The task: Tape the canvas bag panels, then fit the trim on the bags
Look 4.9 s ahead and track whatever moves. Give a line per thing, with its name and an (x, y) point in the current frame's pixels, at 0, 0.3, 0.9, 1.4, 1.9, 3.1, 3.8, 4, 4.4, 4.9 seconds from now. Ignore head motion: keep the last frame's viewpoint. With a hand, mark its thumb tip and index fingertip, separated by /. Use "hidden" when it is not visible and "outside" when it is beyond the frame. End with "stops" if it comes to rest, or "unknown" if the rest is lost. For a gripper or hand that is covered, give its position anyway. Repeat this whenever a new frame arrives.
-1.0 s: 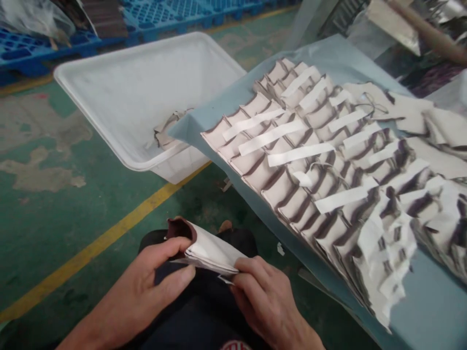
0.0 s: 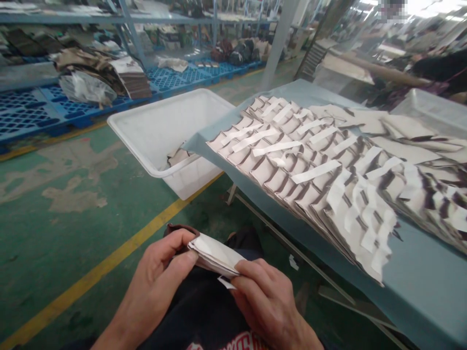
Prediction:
cream canvas bag with brown lining and white strip: (213, 256) (208, 261) (210, 274) (217, 297) (224, 284) (217, 277) (214, 276) (213, 274) (222, 265) (206, 266)
left hand: (197, 248)/(205, 259) (186, 247)/(195, 264) (190, 263)/(205, 267) (212, 277)/(222, 287) (221, 272)/(232, 286) (215, 268)/(215, 286) (211, 273)/(212, 291) (207, 266)/(208, 284) (207, 251)/(205, 268) (205, 266)/(207, 280)
right hand: (237, 282)/(231, 291) (230, 291)/(226, 298) (256, 260)/(250, 280) (208, 319)/(232, 280) (219, 266)/(234, 269) (215, 265)/(222, 271) (233, 264)/(233, 278) (222, 270)/(223, 278) (235, 326)/(225, 331) (223, 277)/(220, 287)

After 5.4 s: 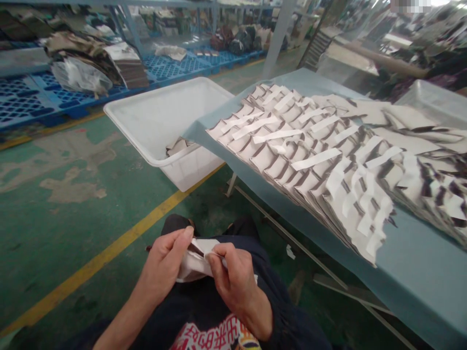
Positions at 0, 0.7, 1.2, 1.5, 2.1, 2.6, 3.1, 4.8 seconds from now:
cream canvas bag with brown lining and white strip: (196, 261) (210, 259) (208, 259) (209, 259) (211, 253) (208, 254) (207, 257) (198, 256)
left hand: (192, 229)/(185, 256) (200, 245)/(202, 269) (210, 237)/(192, 264) (213, 236)/(202, 258) (203, 237)/(200, 253) (214, 236)/(206, 260) (213, 237)/(203, 264) (201, 237)/(191, 265)
right hand: (212, 255)/(209, 261) (238, 242)/(231, 252) (220, 261)/(215, 268) (226, 242)/(223, 253) (226, 237)/(224, 249) (215, 242)/(218, 257) (217, 245)/(223, 253) (202, 245)/(215, 252)

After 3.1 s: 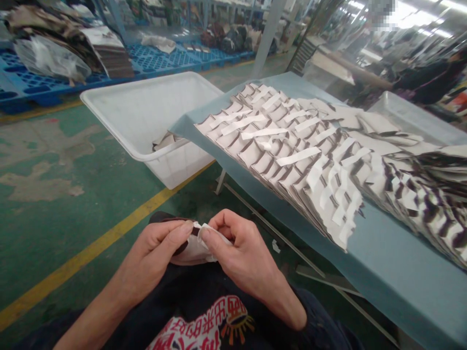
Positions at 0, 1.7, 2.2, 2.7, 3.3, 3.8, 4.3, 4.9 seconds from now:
cream canvas bag with brown lining and white strip: (191, 245) (183, 245) (181, 246) (184, 248) (182, 249) (182, 261) (185, 260) (188, 270)
left hand: (198, 225)/(187, 253) (186, 227)/(175, 255) unknown
right hand: (202, 234)/(207, 242) (187, 235)/(200, 242) (181, 233)/(200, 239) (172, 240)/(199, 242) (166, 250)/(199, 245) (179, 244)/(200, 256) (174, 264)/(177, 228) (184, 262)/(199, 263)

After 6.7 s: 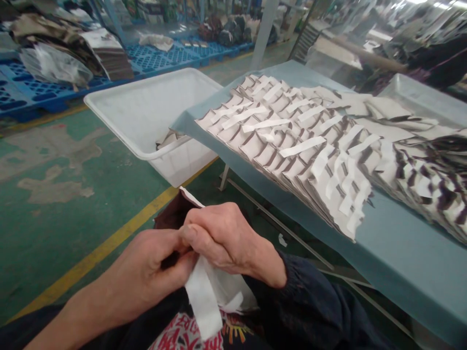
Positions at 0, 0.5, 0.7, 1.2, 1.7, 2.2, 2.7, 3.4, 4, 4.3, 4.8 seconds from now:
cream canvas bag with brown lining and white strip: (204, 267) (194, 248) (189, 241) (181, 230) (174, 232) (190, 236) (193, 246) (199, 262) (197, 263) (207, 253) (216, 249)
left hand: (192, 249)/(182, 274) (183, 220)/(172, 244) (174, 211)/(174, 234) (155, 207)/(154, 231) (148, 201)/(142, 230) (176, 236)/(163, 271) unknown
right hand: (178, 230)/(198, 243) (200, 214)/(198, 222) (207, 263)/(210, 232) (222, 228)/(226, 238) (252, 221)/(254, 235) (193, 250)/(200, 244) (210, 212)/(196, 219) (187, 255)/(209, 263) (192, 246)/(222, 255) (207, 236)/(222, 250) (237, 202)/(248, 224)

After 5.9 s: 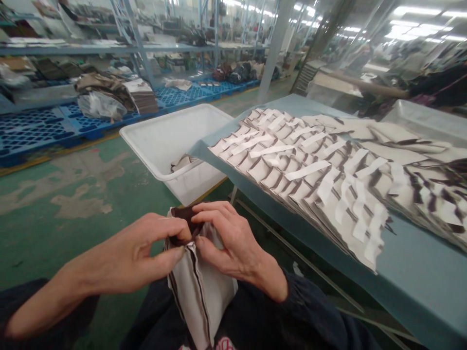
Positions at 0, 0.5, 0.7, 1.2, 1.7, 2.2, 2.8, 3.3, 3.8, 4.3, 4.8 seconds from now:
cream canvas bag with brown lining and white strip: (201, 280) (193, 276) (188, 278) (189, 243) (197, 259) (199, 258) (205, 251) (204, 247) (199, 243) (207, 261) (208, 262)
right hand: (198, 239)/(190, 231) (183, 252)/(189, 251) (181, 242)/(182, 244) (196, 230)/(190, 231) (205, 244)/(191, 240) (207, 243)/(195, 237) (214, 238)/(208, 237) (216, 240)/(212, 246) (210, 242)/(207, 245) (208, 242)/(205, 237) (195, 244)/(192, 248)

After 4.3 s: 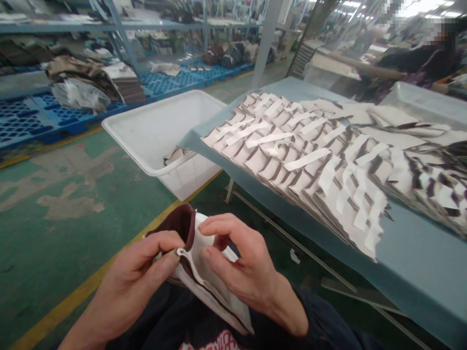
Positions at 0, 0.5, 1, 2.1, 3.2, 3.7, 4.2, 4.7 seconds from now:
cream canvas bag with brown lining and white strip: (201, 267) (200, 276) (200, 282) (200, 286) (214, 279) (209, 281) (212, 282) (193, 294)
left hand: (180, 251)/(182, 264) (174, 251)/(179, 271) (182, 253)/(182, 273) (172, 249)/(174, 268) unknown
right hand: (201, 249)/(196, 244) (182, 258)/(180, 261) (194, 242)/(192, 253) (181, 264)/(168, 238) (196, 261)/(199, 254) (201, 258)/(200, 262) (189, 260)/(208, 254) (192, 256)/(215, 260)

